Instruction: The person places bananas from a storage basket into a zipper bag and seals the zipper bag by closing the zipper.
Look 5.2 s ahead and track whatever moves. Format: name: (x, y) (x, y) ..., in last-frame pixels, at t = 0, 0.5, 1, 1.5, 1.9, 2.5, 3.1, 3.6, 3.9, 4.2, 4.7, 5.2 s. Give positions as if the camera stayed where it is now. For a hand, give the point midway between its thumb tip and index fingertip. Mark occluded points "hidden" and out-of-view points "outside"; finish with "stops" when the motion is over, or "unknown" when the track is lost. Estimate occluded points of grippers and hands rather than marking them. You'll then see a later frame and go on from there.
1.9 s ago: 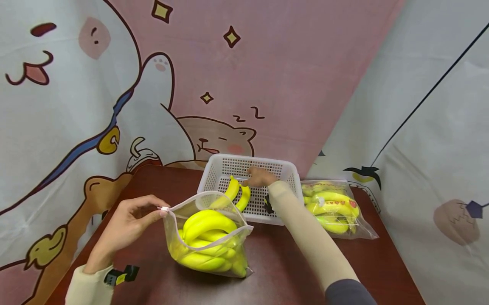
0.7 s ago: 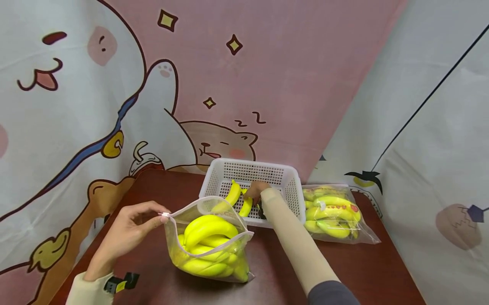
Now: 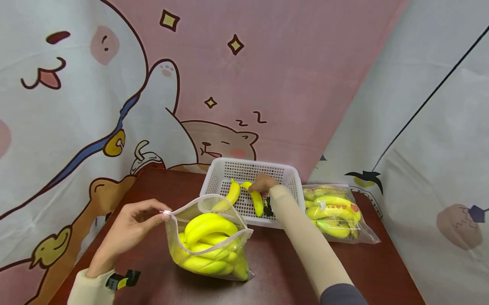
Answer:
yellow banana: (256, 197) (253, 189) (254, 184) (246, 177) (232, 175) (213, 207) (199, 232) hidden hidden hidden hidden hidden
right hand: (257, 192) (256, 183) (256, 178) (246, 171) (232, 171) (213, 208) (206, 235) (208, 227) (211, 192) (219, 173) (236, 163) (242, 174)

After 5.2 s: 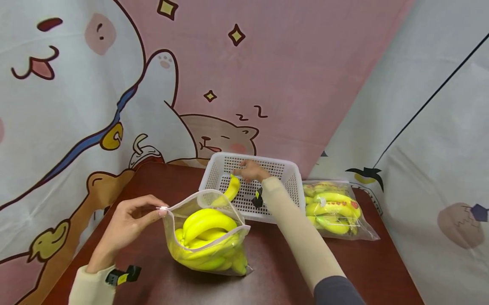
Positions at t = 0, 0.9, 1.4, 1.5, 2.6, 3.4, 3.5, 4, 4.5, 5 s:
yellow banana: (232, 190) (231, 192) (232, 191) (231, 188) (236, 162) (230, 157) (225, 163) (204, 197) (205, 214) (187, 228)
right hand: (242, 169) (236, 188) (237, 186) (236, 183) (242, 155) (229, 149) (222, 154) (205, 198) (211, 217) (196, 235)

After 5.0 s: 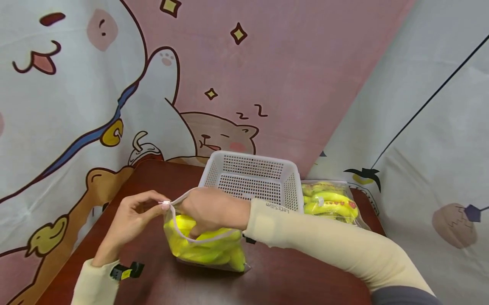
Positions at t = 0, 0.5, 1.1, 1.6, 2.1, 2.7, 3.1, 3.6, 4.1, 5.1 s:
clear zipper bag of bananas: (205, 242) (206, 241) (206, 235) (205, 232) (218, 226) (231, 230) (235, 229) (235, 231) (234, 235) (234, 230)
yellow banana: (188, 225) (194, 230) (201, 216) (205, 213) (219, 210) (234, 205) (239, 207) (239, 212) (237, 213) hidden
left hand: (172, 206) (173, 208) (172, 206) (170, 200) (185, 196) (190, 202) (201, 199) (207, 200) (211, 202) (198, 194)
right hand: (196, 231) (205, 238) (209, 212) (253, 220) (265, 215) (278, 207) (283, 208) (258, 221) (256, 233) (279, 210)

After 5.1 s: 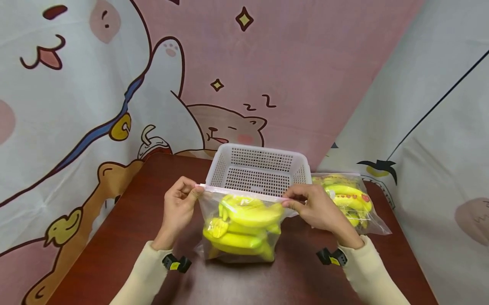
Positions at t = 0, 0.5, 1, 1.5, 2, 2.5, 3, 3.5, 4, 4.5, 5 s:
clear zipper bag of bananas: (241, 225) (244, 227) (248, 231) (248, 233) (246, 230) (245, 230) (244, 233) (246, 231) (242, 231) (240, 234) (240, 235)
left hand: (205, 188) (218, 193) (227, 195) (235, 195) (225, 189) (224, 190) (228, 203) (227, 200) (227, 200) (224, 204) (225, 205)
right hand: (287, 205) (288, 206) (258, 199) (236, 200) (240, 199) (242, 202) (238, 204) (241, 209) (251, 204) (232, 203) (233, 202)

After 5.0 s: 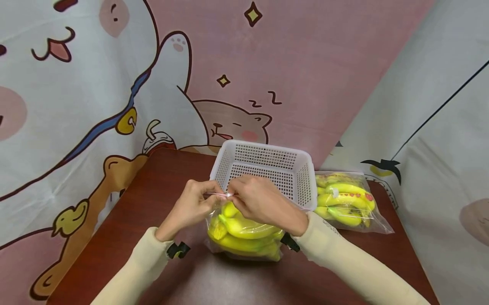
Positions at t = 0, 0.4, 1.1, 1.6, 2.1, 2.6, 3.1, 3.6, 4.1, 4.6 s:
left hand: (230, 200) (230, 200) (228, 201) (225, 202) (226, 201) (241, 200) (245, 202) (241, 201) (241, 201) (255, 205)
right hand: (238, 198) (240, 198) (238, 201) (244, 204) (254, 207) (254, 204) (257, 207) (262, 207) stops

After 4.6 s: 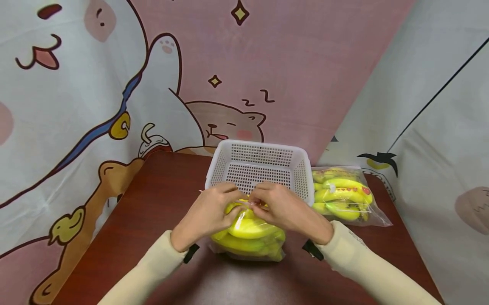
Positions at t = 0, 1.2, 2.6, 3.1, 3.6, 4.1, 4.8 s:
clear zipper bag of bananas: (247, 231) (241, 228) (202, 230) (187, 227) (172, 219) (171, 209) (171, 196)
left hand: (249, 205) (234, 199) (192, 195) (165, 205) (154, 210) (154, 196) (163, 179)
right hand: (256, 207) (289, 207) (239, 202) (214, 187) (200, 178) (185, 191) (177, 205)

